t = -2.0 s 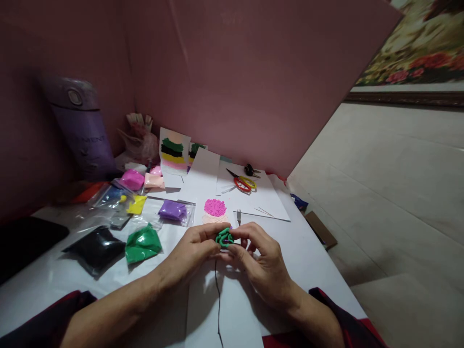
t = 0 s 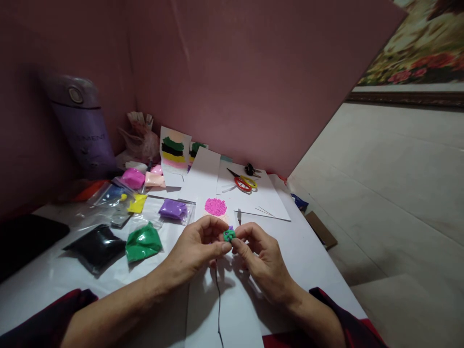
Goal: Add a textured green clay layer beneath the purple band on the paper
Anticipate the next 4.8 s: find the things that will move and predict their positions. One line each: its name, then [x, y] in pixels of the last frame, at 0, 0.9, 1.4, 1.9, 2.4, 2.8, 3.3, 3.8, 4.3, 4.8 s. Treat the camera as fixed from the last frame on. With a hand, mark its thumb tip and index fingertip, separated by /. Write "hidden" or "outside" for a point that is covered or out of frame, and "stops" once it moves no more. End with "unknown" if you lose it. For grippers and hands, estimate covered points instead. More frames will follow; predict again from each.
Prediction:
piece of green modeling clay: [229, 235] [230, 237] [229, 234] [230, 235] [229, 235] [230, 236] [234, 241] stops
left hand: [237, 241]/[228, 231] [230, 236]/[224, 234] [230, 222]/[221, 239] [229, 224]/[224, 223] [227, 218]/[219, 247] [223, 213]/[222, 251] [237, 238]/[226, 250] [235, 233]/[227, 250] [234, 231]/[226, 254] [235, 231]/[228, 246]
right hand: [233, 238]/[234, 244] [231, 244]/[228, 229] [236, 240]/[231, 237] [237, 239]/[231, 236] [234, 242]/[230, 239] [235, 243]/[231, 239] [233, 249]/[229, 237] [235, 245]/[231, 232] [236, 246]/[232, 241] [236, 245]/[233, 241]

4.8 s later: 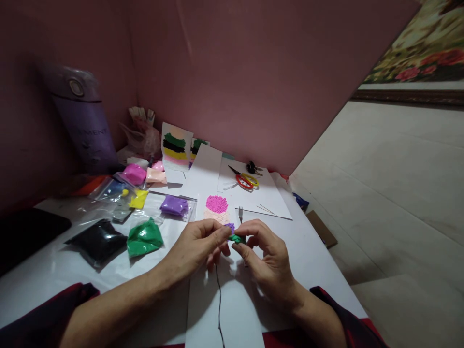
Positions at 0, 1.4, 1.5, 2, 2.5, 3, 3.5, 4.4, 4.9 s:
left hand: [236, 228]/[229, 243] [235, 228]/[229, 227] [241, 235]/[230, 234] [239, 239]/[230, 232] [238, 239]/[231, 233] [238, 236]/[231, 237] [238, 237]/[231, 235] [234, 238]/[231, 234] [236, 239]/[233, 230]

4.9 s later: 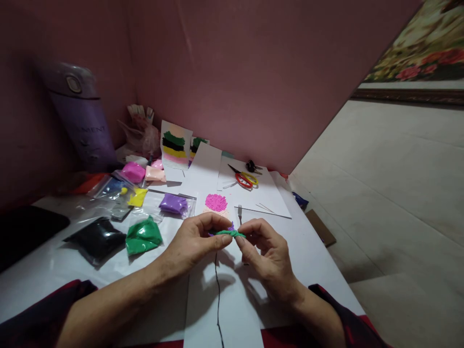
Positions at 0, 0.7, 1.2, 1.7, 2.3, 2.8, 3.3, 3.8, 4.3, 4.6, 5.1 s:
left hand: [235, 237]/[232, 228] [233, 236]/[232, 235] [233, 236]/[231, 233] [234, 237]/[234, 238] [233, 238]/[234, 238] [234, 239]/[236, 240] [233, 236]/[236, 242] [230, 226]/[225, 246] [233, 241]/[233, 236] [234, 240]/[234, 241] [234, 240]/[234, 241]

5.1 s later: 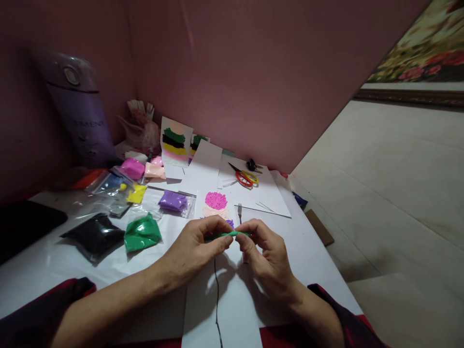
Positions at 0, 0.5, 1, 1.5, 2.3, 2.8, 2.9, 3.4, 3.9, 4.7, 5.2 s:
piece of green modeling clay: [231, 234] [229, 237] [237, 243] [233, 238] [237, 238] [237, 241] [238, 237] [228, 241] [236, 238] [234, 223] [210, 223]
left hand: [234, 239]/[234, 240] [236, 245]/[239, 236] [243, 238]/[237, 255] [240, 242]/[235, 240] [240, 238]/[235, 244] [241, 240]/[237, 245] [239, 236]/[237, 244] [243, 243]/[239, 242] [238, 237]/[235, 245] [231, 219]/[231, 233] [214, 206]/[224, 209]
right hand: [238, 234]/[234, 236] [244, 232]/[237, 231] [240, 247]/[234, 231] [250, 231]/[245, 245] [244, 235]/[241, 246] [250, 232]/[244, 254] [247, 237]/[240, 240] [245, 234]/[242, 251] [240, 243]/[242, 229] [261, 234]/[239, 235] [213, 253]/[216, 240]

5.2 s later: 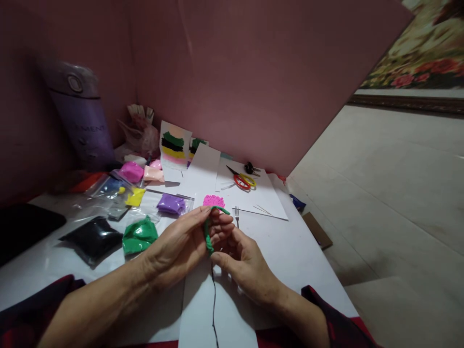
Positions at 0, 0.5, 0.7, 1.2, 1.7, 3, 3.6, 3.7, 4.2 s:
piece of green modeling clay: [207, 225] [207, 219] [217, 219] [230, 225] [230, 221] [223, 228] [227, 232] [226, 230] [230, 237]
left hand: [211, 209]/[221, 212] [199, 198]/[208, 199] [204, 203]/[209, 203] [211, 207]/[202, 236] [233, 225]/[232, 225] [224, 231]/[220, 230] [226, 236]/[222, 230] [226, 237]/[220, 227] [233, 237]/[227, 236]
right hand: [210, 255]/[213, 242] [219, 235]/[218, 229] [231, 226]/[228, 229] [250, 218]/[245, 222] [240, 220]/[233, 219] [237, 231]/[232, 224] [240, 230]/[234, 234] [243, 226]/[237, 227] [232, 241]/[230, 240]

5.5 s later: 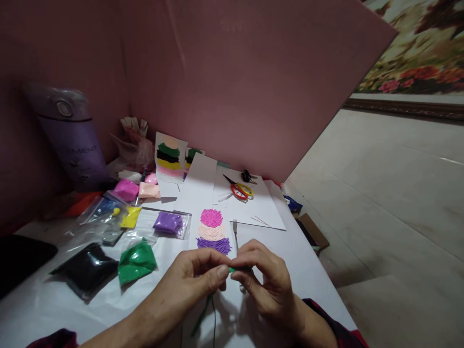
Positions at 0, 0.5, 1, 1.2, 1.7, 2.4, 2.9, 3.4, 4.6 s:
piece of green modeling clay: [231, 271] [228, 264] [233, 269] [233, 266] [235, 269] [237, 274] [237, 273] [230, 273] [238, 278]
left hand: [235, 267]/[235, 272] [230, 269]/[225, 270] [235, 266]/[224, 285] [233, 269]/[225, 280] [236, 262]/[232, 283] [238, 271]/[230, 280] [244, 278]/[233, 283] [242, 280]/[235, 277] [239, 277]/[238, 283]
right hand: [234, 271]/[231, 267] [242, 265]/[239, 262] [234, 273]/[236, 270] [237, 270]/[236, 266] [242, 271]/[236, 270] [243, 279]/[239, 276] [241, 281]/[237, 271] [243, 279]/[242, 275] [241, 284]/[238, 278]

